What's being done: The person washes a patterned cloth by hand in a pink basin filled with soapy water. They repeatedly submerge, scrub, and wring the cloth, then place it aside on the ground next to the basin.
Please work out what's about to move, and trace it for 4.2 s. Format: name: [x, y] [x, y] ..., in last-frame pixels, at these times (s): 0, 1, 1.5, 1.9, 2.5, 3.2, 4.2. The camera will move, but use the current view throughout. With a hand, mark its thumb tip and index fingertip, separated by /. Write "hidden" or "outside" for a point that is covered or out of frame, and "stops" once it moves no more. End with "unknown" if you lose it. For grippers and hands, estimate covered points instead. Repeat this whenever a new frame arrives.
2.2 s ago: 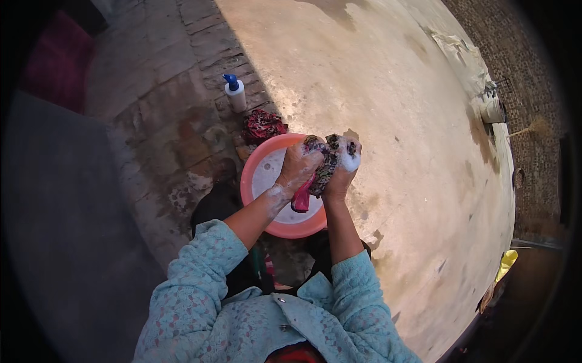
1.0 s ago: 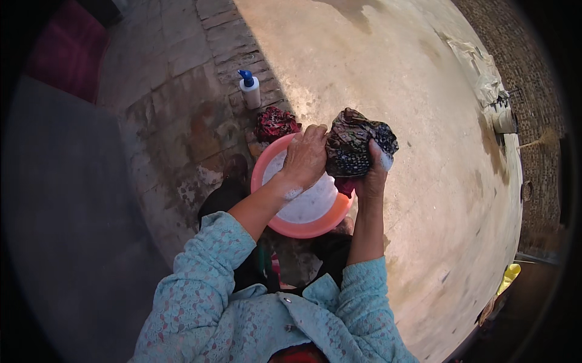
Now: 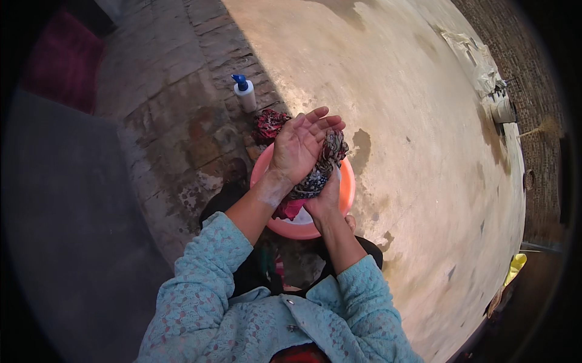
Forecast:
pink and black patterned cloth: [318, 172] [341, 153] [299, 178] [302, 153] [311, 150] [334, 142] [302, 164]
left hand: [300, 112]/[328, 110] [317, 142]/[314, 138] [315, 152]/[335, 147] [296, 124]/[317, 124] [305, 120]/[313, 123] [305, 123]/[313, 113] [309, 118]/[310, 109]
right hand: [330, 156]/[312, 147] [371, 148]/[362, 133] [304, 179]/[311, 171] [303, 175]/[312, 152] [308, 155]/[326, 137] [382, 143]/[373, 128] [287, 182]/[304, 165]

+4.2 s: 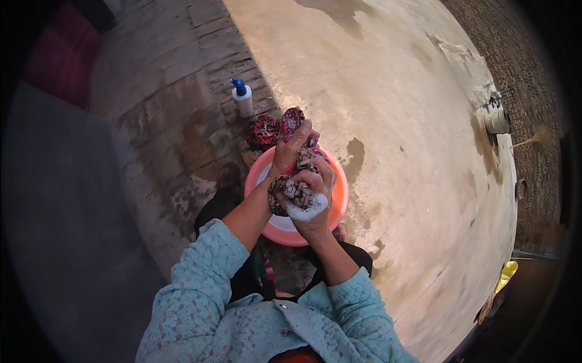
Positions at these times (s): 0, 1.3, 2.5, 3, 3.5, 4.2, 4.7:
pink and black patterned cloth: [298, 172] [305, 170] [303, 174] [300, 173] [298, 173] [311, 173] [325, 171]
left hand: [306, 127]/[308, 118] [300, 139]/[311, 140] [311, 139]/[318, 143] [304, 150]/[308, 148] [310, 151]/[316, 150] [313, 142]/[320, 141] [310, 132]/[320, 133]
right hand: [283, 190]/[301, 174] [298, 182]/[301, 155] [272, 220]/[271, 213] [286, 187]/[296, 184] [287, 182]/[299, 183] [319, 167]/[326, 160] [348, 151]/[342, 140]

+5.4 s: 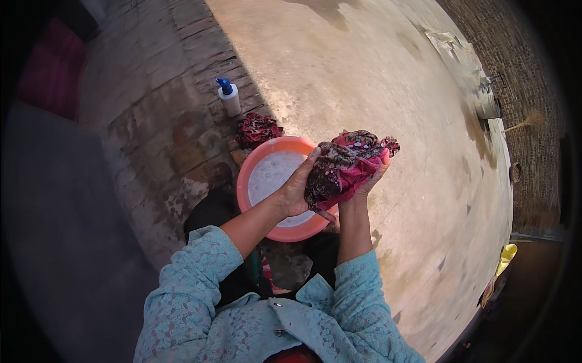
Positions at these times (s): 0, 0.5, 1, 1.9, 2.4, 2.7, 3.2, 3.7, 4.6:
pink and black patterned cloth: [346, 167] [317, 162] [314, 169] [312, 172] [324, 153] [314, 153] [310, 161] [300, 159] [306, 170]
left hand: [319, 147]/[342, 153] [310, 142]/[318, 141] [303, 143]/[315, 144] [310, 142]/[315, 146] [293, 125]/[306, 130] [292, 120]/[323, 127] [306, 145]/[312, 138] [294, 139]/[296, 148] [305, 140]/[314, 144]
right hand: [383, 150]/[364, 136] [321, 166]/[332, 159] [316, 154]/[326, 153] [319, 150]/[324, 148] [355, 151]/[364, 150] [326, 164]/[343, 160] [320, 168]/[325, 139] [288, 179]/[303, 176] [320, 165]/[320, 138]

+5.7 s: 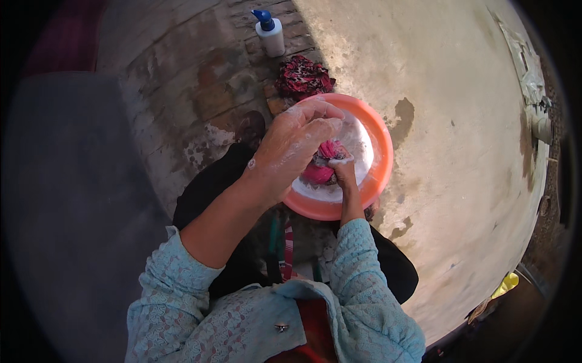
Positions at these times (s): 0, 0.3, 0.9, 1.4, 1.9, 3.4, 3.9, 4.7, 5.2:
pink and black patterned cloth: [324, 163] [353, 169] [396, 184] [388, 181] [384, 180] [336, 215] [351, 168] [359, 198] [366, 184]
left hand: [339, 121]/[343, 117] [344, 136]/[336, 130] [388, 186]/[385, 164] [383, 177]/[384, 159] [377, 162]/[375, 146] [321, 151]/[358, 171] [349, 129]/[348, 130] [357, 142]/[359, 151] [368, 139]/[378, 145]
right hand: [327, 162]/[328, 149] [368, 173]/[370, 147] [400, 177]/[420, 167] [401, 164]/[406, 145] [395, 166]/[397, 157] [317, 235]/[339, 218] [341, 189]/[359, 165] [349, 175]/[369, 163] [410, 145]/[398, 144]

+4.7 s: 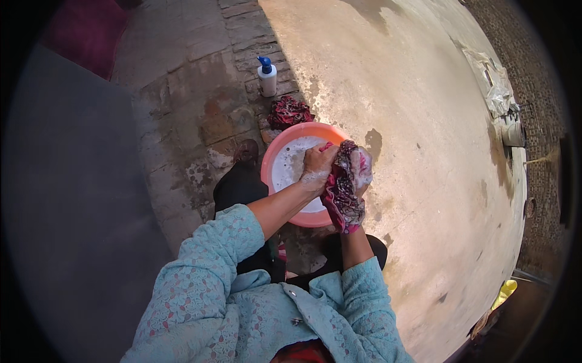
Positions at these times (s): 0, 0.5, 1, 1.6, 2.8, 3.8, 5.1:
pink and black patterned cloth: [342, 185] [346, 173] [343, 158] [346, 155] [336, 162] [352, 161] [335, 167]
left hand: [338, 146]/[340, 154] [345, 137]/[352, 143] [337, 125]/[348, 128] [336, 123]/[358, 137] [344, 144]/[349, 148] [346, 127]/[354, 129] [342, 190]/[353, 175]
right hand: [333, 164]/[347, 153] [376, 144]/[367, 144] [341, 161]/[358, 142] [350, 170]/[368, 161] [339, 163]/[347, 165] [378, 163]/[352, 146] [337, 174]/[348, 156]

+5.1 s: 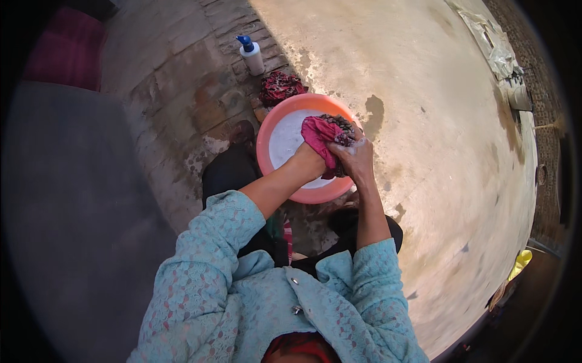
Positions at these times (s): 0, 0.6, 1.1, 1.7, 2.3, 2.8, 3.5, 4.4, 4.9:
pink and black patterned cloth: [327, 138] [277, 175] [320, 171] [332, 152] [344, 144] [343, 134] [336, 139] [343, 140] [363, 120]
left hand: [339, 162]/[349, 144] [331, 155]/[333, 146] [345, 207]/[349, 194] [333, 104]/[333, 99] [344, 110]/[363, 123] [341, 122]/[347, 118] [335, 114]/[337, 116] [350, 114]/[351, 115] [339, 103]/[347, 111]
right hand: [329, 145]/[340, 125] [283, 200]/[295, 170] [326, 166]/[320, 147] [354, 132]/[337, 120] [354, 122]/[371, 112] [358, 119]/[358, 115] [325, 144]/[333, 146] [369, 124]/[342, 112] [377, 127]/[382, 114]

